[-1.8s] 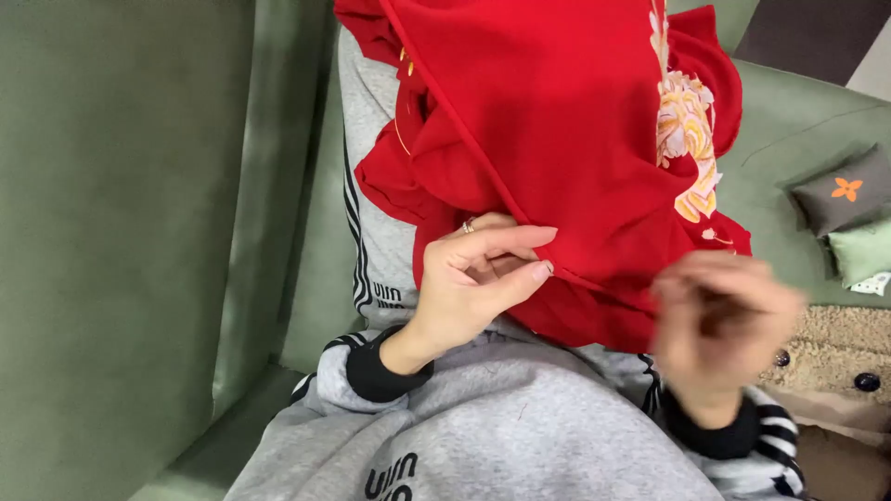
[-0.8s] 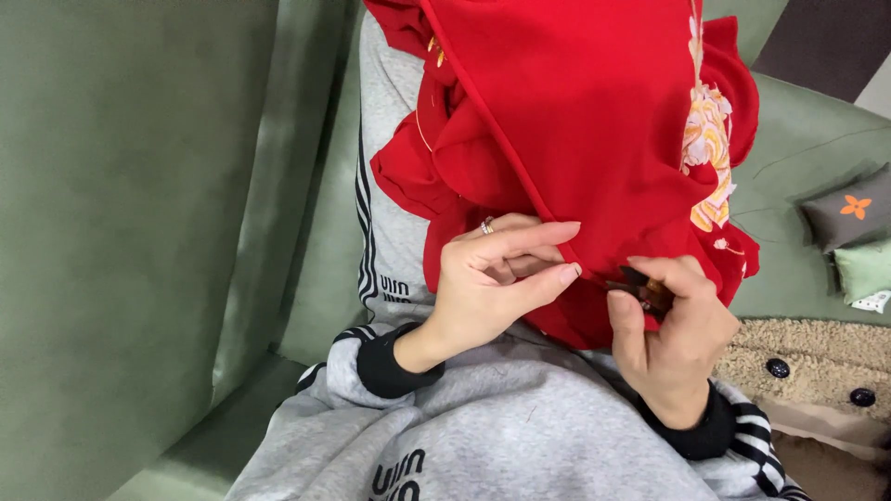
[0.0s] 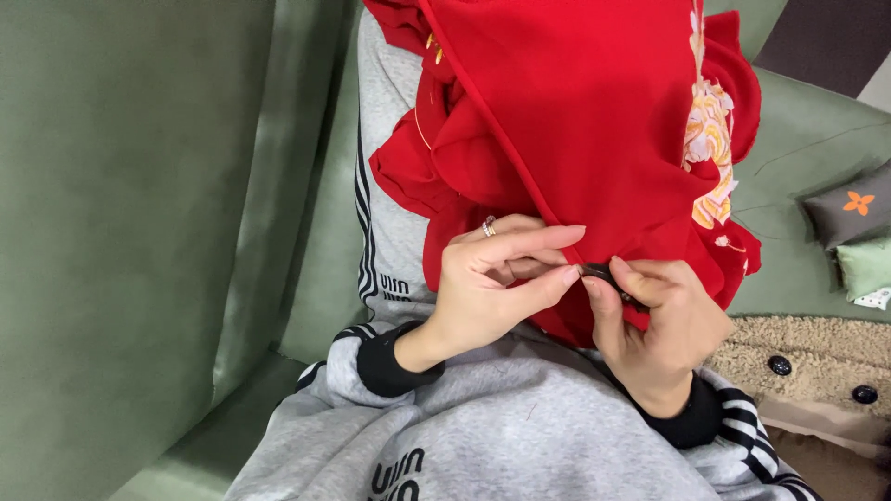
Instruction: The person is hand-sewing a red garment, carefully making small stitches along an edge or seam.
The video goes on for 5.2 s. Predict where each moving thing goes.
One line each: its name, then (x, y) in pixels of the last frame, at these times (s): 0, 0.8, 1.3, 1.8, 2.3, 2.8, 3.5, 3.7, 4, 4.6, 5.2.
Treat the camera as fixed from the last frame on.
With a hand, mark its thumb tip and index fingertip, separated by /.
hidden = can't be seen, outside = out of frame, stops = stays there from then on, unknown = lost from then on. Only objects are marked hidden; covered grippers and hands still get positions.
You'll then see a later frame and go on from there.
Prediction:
black and yellow thread snips: (615, 281) (822, 231) (796, 208) (759, 182) stops
left hand: (572, 274)/(574, 233) (569, 265)/(559, 202) (568, 262)/(561, 205) (569, 262)/(557, 194) (568, 267)/(559, 194) (563, 266)/(552, 206) (559, 268)/(551, 213) (559, 263)/(548, 217) (557, 265)/(549, 216) (564, 267)/(542, 195) (576, 265)/(523, 161)
right hand: (590, 275)/(623, 270) (795, 196)/(794, 205) (771, 198)/(840, 185) (801, 191)/(811, 191) (566, 277)/(601, 266) (610, 263)/(605, 292) (583, 312)/(539, 278) (662, 285)/(582, 263) (665, 282)/(604, 285) (669, 294)/(615, 304) (652, 311)/(612, 293)

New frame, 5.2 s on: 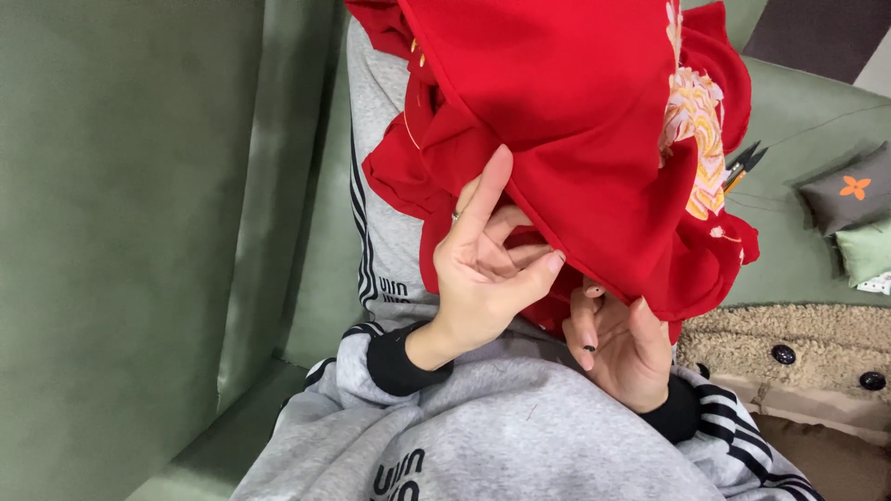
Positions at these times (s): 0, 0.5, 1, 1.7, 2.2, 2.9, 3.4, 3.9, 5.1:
left hand: (559, 258)/(503, 157) (575, 265)/(488, 150) (572, 266)/(484, 151) (563, 258)/(471, 140) (560, 255)/(471, 140) (534, 238)/(505, 171) (541, 246)/(495, 161) (530, 214)/(503, 145) (488, 157)/(468, 107)
right hand: (640, 301)/(600, 285) (643, 308)/(586, 303) (629, 314)/(603, 288) (629, 317)/(610, 298) (628, 318)/(601, 302) (667, 317)/(646, 299) (673, 316)/(655, 289) (734, 298)/(683, 300) (727, 290)/(683, 309)

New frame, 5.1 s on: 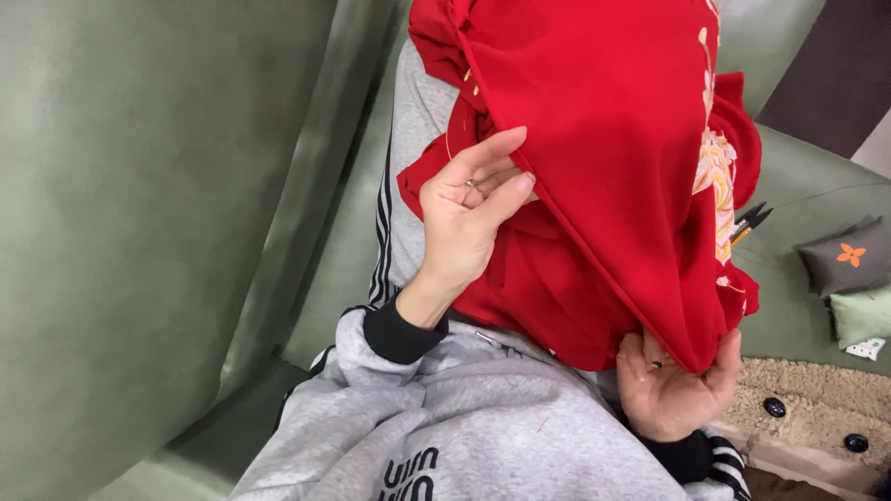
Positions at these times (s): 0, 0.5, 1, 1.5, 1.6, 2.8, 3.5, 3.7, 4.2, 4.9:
red embroidered garment: (592, 174) (596, 172) (606, 165) (607, 169) (605, 169) (608, 177) (608, 175) (612, 173) (616, 175) (597, 170)
left hand: (529, 183)/(516, 137) (529, 160)/(513, 105) unknown
right hand: (734, 335)/(691, 349) (744, 333)/(712, 312) (799, 350)/(764, 326) (736, 368)/(712, 330) (732, 377)/(723, 336) (692, 368)/(696, 353) (682, 369)/(698, 347) (642, 381)/(639, 374) outside unknown

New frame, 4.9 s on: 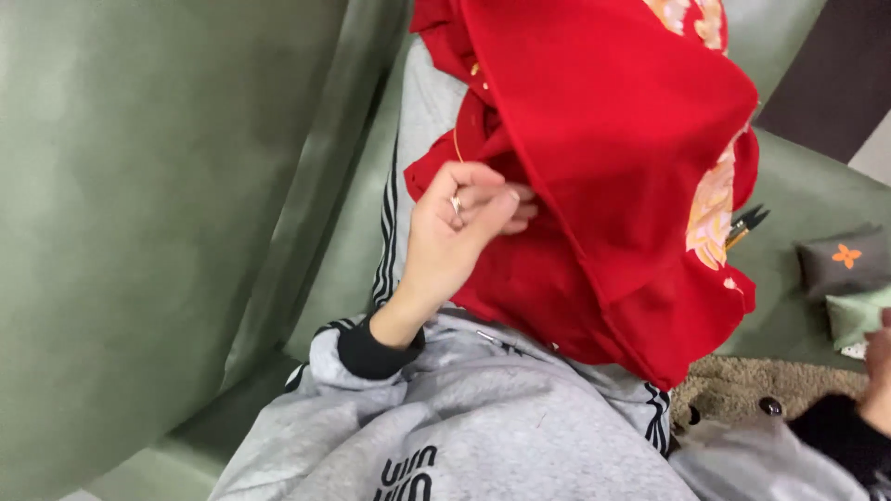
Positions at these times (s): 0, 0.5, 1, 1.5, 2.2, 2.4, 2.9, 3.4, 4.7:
red embroidered garment: (599, 178) (593, 165) (586, 138) (581, 166) (572, 137) (569, 131) (566, 136) (574, 144) (578, 150)
sewing needle with thread: hidden hidden hidden hidden (536, 215) (534, 211) (551, 237) (552, 244) (550, 251)
left hand: (512, 200)/(506, 176) (500, 142)/(499, 105) (512, 177)/(504, 99) (528, 224)/(513, 167) (525, 230)/(519, 171) (525, 229)/(519, 173) (522, 228)/(516, 169) (528, 243)/(522, 164) (541, 250)/(538, 192)

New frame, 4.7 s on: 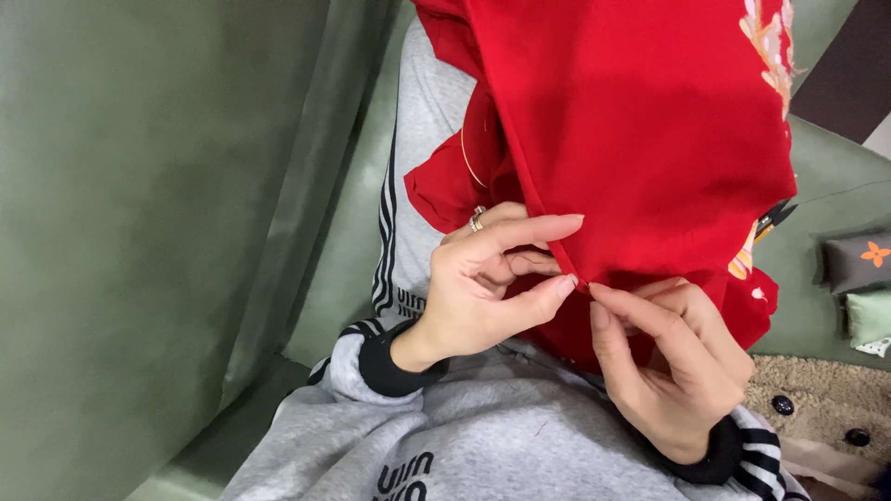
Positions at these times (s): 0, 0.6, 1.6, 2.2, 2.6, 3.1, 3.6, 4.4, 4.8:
red embroidered garment: (620, 170) (622, 171) (625, 171) (625, 171) (627, 172) (640, 179) (654, 184) (640, 174) (636, 173)
black and yellow thread snips: (771, 220) (771, 220) (771, 220) (771, 220) (771, 220) (771, 220) (771, 220) outside (814, 397)
right hand: (600, 295)/(600, 282) (595, 296)/(604, 291) (613, 304)/(613, 299) (604, 305)/(606, 301) (603, 303)/(611, 294) unknown

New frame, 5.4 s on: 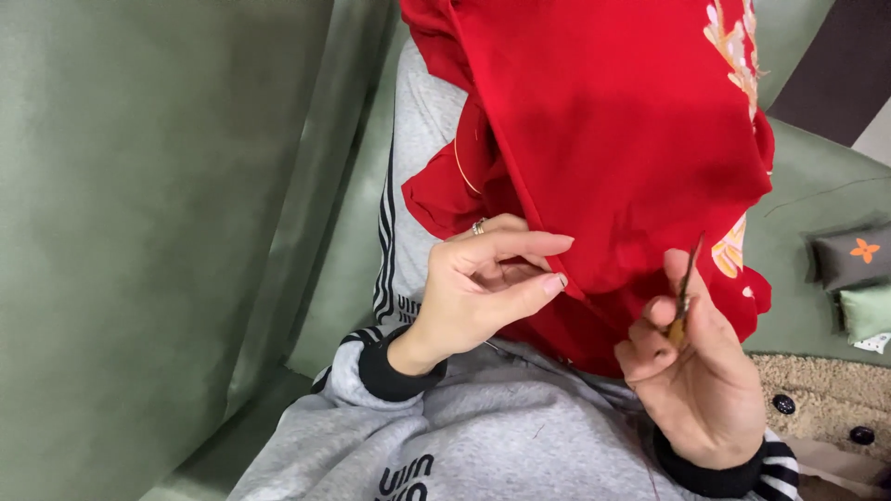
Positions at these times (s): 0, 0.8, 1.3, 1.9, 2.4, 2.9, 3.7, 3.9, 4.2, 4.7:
black and yellow thread snips: (684, 303) (605, 305) (602, 302) (842, 228) (753, 245) stops
left hand: (561, 285)/(564, 245) (558, 284)/(562, 241) (563, 285)/(566, 240) (560, 282)/(562, 232) (568, 277)/(570, 231) (567, 277)/(568, 231) (574, 275)/(572, 230) stops
right hand: (695, 305)/(675, 260) (600, 305)/(608, 274) (597, 303)/(602, 273) (823, 243)/(831, 217) (757, 256)/(748, 268) (589, 261)/(598, 265) (605, 260)/(609, 264) stops

